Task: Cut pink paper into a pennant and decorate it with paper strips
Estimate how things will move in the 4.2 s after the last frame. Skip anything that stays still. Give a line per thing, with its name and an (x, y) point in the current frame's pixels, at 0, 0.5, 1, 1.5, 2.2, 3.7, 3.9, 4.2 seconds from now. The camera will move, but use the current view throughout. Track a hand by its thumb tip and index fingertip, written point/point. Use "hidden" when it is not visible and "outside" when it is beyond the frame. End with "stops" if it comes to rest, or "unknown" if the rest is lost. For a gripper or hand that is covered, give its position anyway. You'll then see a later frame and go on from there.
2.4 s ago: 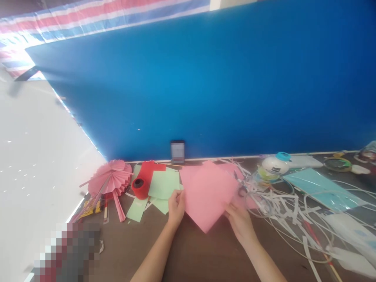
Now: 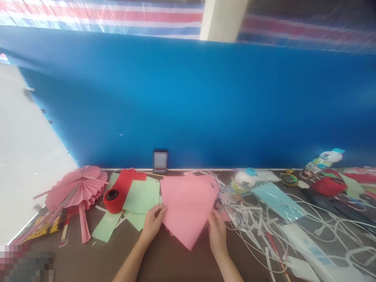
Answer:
folded pink paper sheet: (189, 211) (190, 214) (189, 219) (185, 231) (185, 236) (185, 242) stops
right hand: (208, 212)/(206, 209) (209, 213)/(207, 214) (211, 211)/(209, 209) (206, 211)/(204, 211) (201, 210)/(198, 208) (198, 209)/(197, 210) stops

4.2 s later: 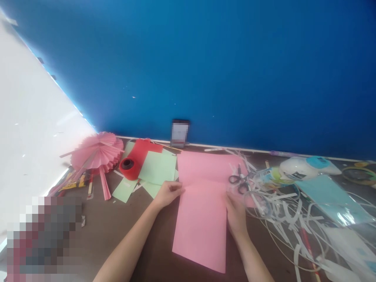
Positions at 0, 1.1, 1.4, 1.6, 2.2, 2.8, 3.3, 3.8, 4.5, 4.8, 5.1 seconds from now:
folded pink paper sheet: (202, 223) (203, 224) (202, 225) (202, 225) (202, 225) (201, 228) stops

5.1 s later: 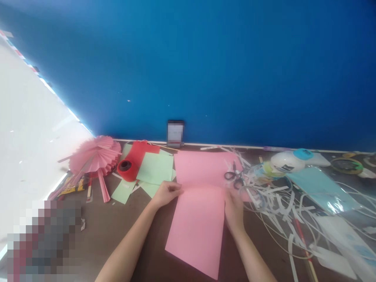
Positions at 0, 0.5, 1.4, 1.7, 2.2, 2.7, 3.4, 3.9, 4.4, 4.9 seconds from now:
folded pink paper sheet: (198, 226) (198, 215) (195, 199) (200, 191) (195, 183) (199, 178) (194, 170) stops
left hand: (183, 191)/(183, 193) (180, 185)/(181, 184) (173, 180)/(173, 176) (176, 180)/(178, 179) (179, 182)/(178, 190) (182, 186)/(182, 191) (179, 183)/(179, 189) (179, 183)/(176, 190) stops
right hand: (224, 189)/(221, 193) (217, 191)/(217, 195) (214, 194)/(214, 200) (217, 191)/(215, 194) (216, 192)/(214, 194) (220, 191)/(217, 193) (221, 193)/(216, 194) (220, 193)/(216, 195) (220, 194)/(215, 195) (220, 193)/(217, 200)

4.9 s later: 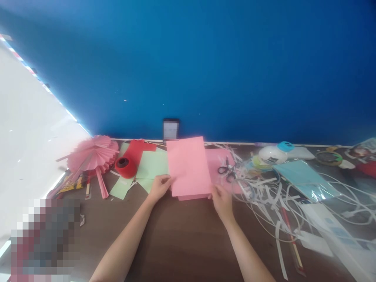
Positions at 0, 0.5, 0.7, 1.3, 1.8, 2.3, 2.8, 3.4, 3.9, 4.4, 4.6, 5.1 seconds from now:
folded pink paper sheet: (189, 167) (195, 179) (196, 181) (203, 198) (203, 203) (186, 165) (185, 165) (181, 162) (172, 158) (170, 157) stops
black-handled scissors: (231, 171) (231, 171) (231, 171) (231, 171) (231, 171) (231, 171) (234, 174) (239, 173) (217, 186) (216, 184) stops
left hand: (175, 178)/(172, 185) (177, 183)/(177, 189) (179, 186)/(176, 193) (182, 193)/(173, 201) (182, 196)/(172, 202) (173, 177)/(173, 183) (172, 176)/(172, 183) (170, 174)/(172, 178) (164, 171)/(166, 174) unknown
right hand: (212, 185)/(210, 192) (213, 185)/(213, 192) (214, 184)/(214, 191) (222, 183)/(219, 190) (237, 182)/(229, 184) (232, 181)/(230, 180) (226, 169)/(228, 173) (226, 174)/(224, 171) (220, 181)/(209, 193) (224, 184)/(210, 194) stops

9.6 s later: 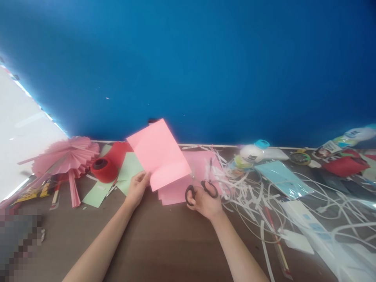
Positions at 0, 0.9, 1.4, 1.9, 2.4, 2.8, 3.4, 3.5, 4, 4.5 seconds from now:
folded pink paper sheet: (159, 155) (159, 154) (158, 153) (157, 153) (158, 154) (149, 152) (164, 166) (167, 170) (169, 180) (162, 188)
black-handled scissors: (197, 181) (198, 181) (197, 182) (197, 181) (195, 181) (193, 185) (184, 201) (177, 206) (180, 192) (200, 178)
left hand: (150, 173)/(153, 176) (150, 174)/(154, 174) (148, 173)/(152, 173) (149, 173)/(152, 171) (149, 174)/(153, 175) (145, 171)/(149, 172) (153, 178)/(152, 184) (155, 181)/(153, 188) (156, 184)/(159, 188) (176, 197)/(174, 183)
right hand: (206, 180)/(193, 196) (206, 182)/(196, 196) (204, 183)/(200, 196) (203, 183)/(201, 193) (204, 181)/(198, 193) (205, 186)/(195, 205) (183, 194)/(183, 184) (183, 196)/(178, 190) (185, 195)/(183, 190) (194, 182)/(196, 181)

